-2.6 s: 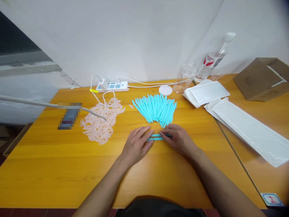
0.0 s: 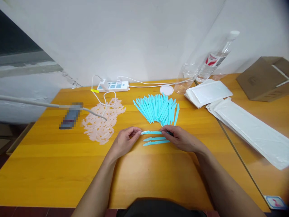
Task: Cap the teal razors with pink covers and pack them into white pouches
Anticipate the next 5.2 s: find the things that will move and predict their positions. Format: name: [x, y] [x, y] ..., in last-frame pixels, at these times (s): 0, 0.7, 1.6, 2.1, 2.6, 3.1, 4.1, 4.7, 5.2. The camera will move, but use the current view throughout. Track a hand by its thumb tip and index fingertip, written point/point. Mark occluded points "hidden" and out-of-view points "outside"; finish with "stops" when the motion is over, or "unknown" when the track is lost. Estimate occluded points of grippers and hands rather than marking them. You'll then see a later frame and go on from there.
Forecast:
teal razor: [157, 133] [162, 136] [159, 140] stops
teal razor: [177, 115] [177, 112] [160, 123] [157, 125] [155, 125] [159, 129] [162, 138] [158, 137] [158, 137]
teal razor: hidden hidden hidden hidden hidden [177, 112] [178, 117] [166, 123] [161, 129]
pink razor cover: hidden hidden hidden [135, 127] [140, 126] [148, 131] hidden [147, 135] [147, 135]
left hand: [141, 133]/[142, 134] [155, 143]/[159, 139] [127, 112]/[127, 114] [134, 122]/[132, 123] [138, 123]/[134, 126] [147, 130]/[145, 133] [153, 147]/[157, 133] [123, 114]/[123, 114] [131, 124]/[133, 124]
right hand: [163, 133]/[164, 138] [169, 115]/[172, 117] [166, 124]/[161, 122] [163, 126]/[159, 124] [163, 126]/[160, 123] [162, 130]/[158, 131] [178, 116]/[179, 118] [169, 124]/[168, 127] [164, 129]/[164, 134]

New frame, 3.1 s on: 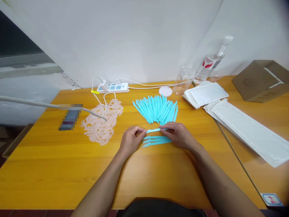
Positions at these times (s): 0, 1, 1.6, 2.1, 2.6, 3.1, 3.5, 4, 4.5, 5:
teal razor: [158, 130] [161, 138] [157, 137] stops
teal razor: [176, 113] [176, 117] [165, 123] [160, 129] [159, 131] [159, 130] [158, 131] [158, 131] [158, 134] [157, 135]
pink razor cover: hidden hidden hidden [137, 121] [140, 125] [143, 130] [147, 131] [147, 131] [146, 132] [145, 133]
left hand: [146, 131]/[145, 133] [153, 146]/[156, 133] [123, 114]/[123, 115] [130, 124]/[133, 124] [133, 117]/[134, 115] [140, 131]/[142, 131] [144, 129]/[146, 130] [145, 131]/[147, 132] [152, 143]/[154, 130] [151, 146]/[152, 131]
right hand: [161, 130]/[158, 131] [177, 116]/[178, 119] [168, 124]/[167, 127] [163, 129]/[163, 135] [162, 131]/[161, 135] [161, 130]/[162, 135] [160, 131]/[159, 135] [159, 131]/[158, 136] [162, 128]/[163, 133] [169, 115]/[173, 119]

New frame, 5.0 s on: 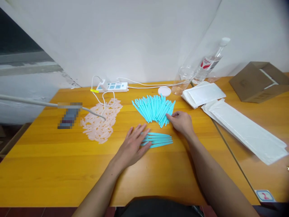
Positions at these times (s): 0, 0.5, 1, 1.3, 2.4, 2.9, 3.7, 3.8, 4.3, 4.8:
teal razor: [171, 113] [177, 113] [162, 123] [161, 125] [156, 129] [154, 131] stops
teal razor: hidden hidden [175, 115] [175, 115] [175, 115] [175, 115] [175, 118] [176, 118] [182, 119] [182, 114]
left hand: [149, 144]/[151, 130] [113, 126]/[113, 120] [115, 123]/[115, 123] [116, 123]/[117, 123] [143, 128]/[142, 130] [145, 137]/[147, 132] [112, 133]/[114, 131] [112, 132]/[115, 130] [114, 131]/[116, 129] [116, 129]/[117, 128]
right hand: [168, 115]/[171, 119] [175, 114]/[177, 113] [164, 124]/[163, 125] [163, 126]/[161, 128] [157, 130]/[155, 132] [158, 133]/[156, 134] [175, 117]/[179, 117] [176, 116]/[180, 117] [181, 120]/[183, 120] [183, 120]/[183, 121]

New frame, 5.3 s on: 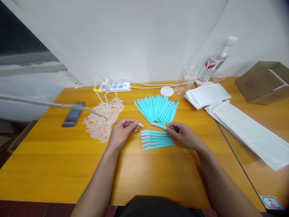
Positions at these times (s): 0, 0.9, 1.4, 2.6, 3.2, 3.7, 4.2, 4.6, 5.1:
teal razor: [164, 127] [159, 130] [157, 128] [156, 131] stops
teal razor: hidden hidden [175, 111] [181, 113] [167, 119] [164, 124] [161, 127] [159, 128] [157, 134]
pink razor cover: [140, 125] [147, 129] [147, 128] [146, 131] [146, 131] [146, 131] hidden hidden hidden
pink razor cover: hidden hidden hidden hidden hidden [112, 128] [140, 127] [146, 127] [146, 133]
left hand: [138, 123]/[136, 123] [146, 130]/[148, 132] [144, 128]/[148, 127] [114, 126]/[116, 121] [111, 130]/[111, 129] [112, 129]/[111, 132] [138, 125]/[138, 127] [144, 129]/[144, 126] [149, 137]/[151, 131]
right hand: [166, 129]/[167, 132] [165, 132]/[165, 136] [160, 129]/[159, 132] [178, 115]/[180, 117] [169, 120]/[171, 122] [166, 124]/[168, 126] [163, 127]/[164, 129] [162, 128]/[163, 130] [158, 133]/[159, 136]

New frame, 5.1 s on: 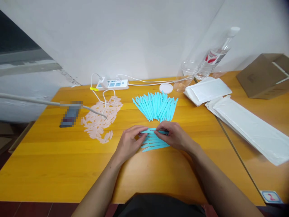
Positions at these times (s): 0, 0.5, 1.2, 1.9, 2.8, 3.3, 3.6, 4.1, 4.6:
teal razor: [156, 132] [163, 154] [157, 153] stops
teal razor: hidden hidden [174, 110] [173, 111] [174, 107] [179, 104] [167, 118] [161, 124] [159, 126]
pink razor cover: [144, 131] [145, 141] [145, 155] stops
pink razor cover: hidden hidden hidden [110, 137] [112, 137] [114, 130] [135, 118] [136, 124] [144, 128]
left hand: [148, 135]/[150, 130] [148, 163]/[156, 160] [127, 151]/[129, 147] [106, 142]/[107, 139] [110, 139]/[110, 137] [115, 134]/[116, 129] [133, 124]/[135, 118] [139, 126]/[140, 123] [143, 128]/[144, 130]
right hand: [157, 132]/[159, 135] [168, 130]/[170, 133] [172, 114]/[176, 116] [172, 112]/[176, 117] [173, 110]/[174, 111] [180, 110]/[181, 111] [174, 119]/[173, 120] [168, 124]/[168, 125] [167, 126]/[166, 127]

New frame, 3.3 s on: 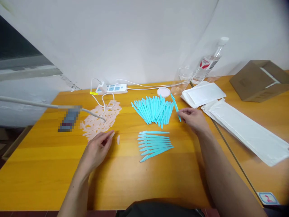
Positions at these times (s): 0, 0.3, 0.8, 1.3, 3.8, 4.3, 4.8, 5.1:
teal razor: [176, 108] [165, 122] [159, 127] [157, 129] [153, 133] stops
pink razor cover: [112, 134] [134, 122] [135, 128] [142, 132] stops
white pouch: [248, 131] [248, 131] [248, 131] [248, 131] [248, 131] [235, 126] [225, 122] [210, 122]
left hand: [114, 138]/[115, 133] [132, 127]/[134, 122] [137, 130]/[138, 127] [141, 132]/[143, 134] [146, 166]/[145, 148] [144, 169]/[145, 154] [141, 167]/[146, 158] [138, 156]/[144, 148]
right hand: [177, 113]/[178, 115] [171, 123]/[170, 123] [166, 127]/[165, 129] [165, 129]/[164, 130] unknown

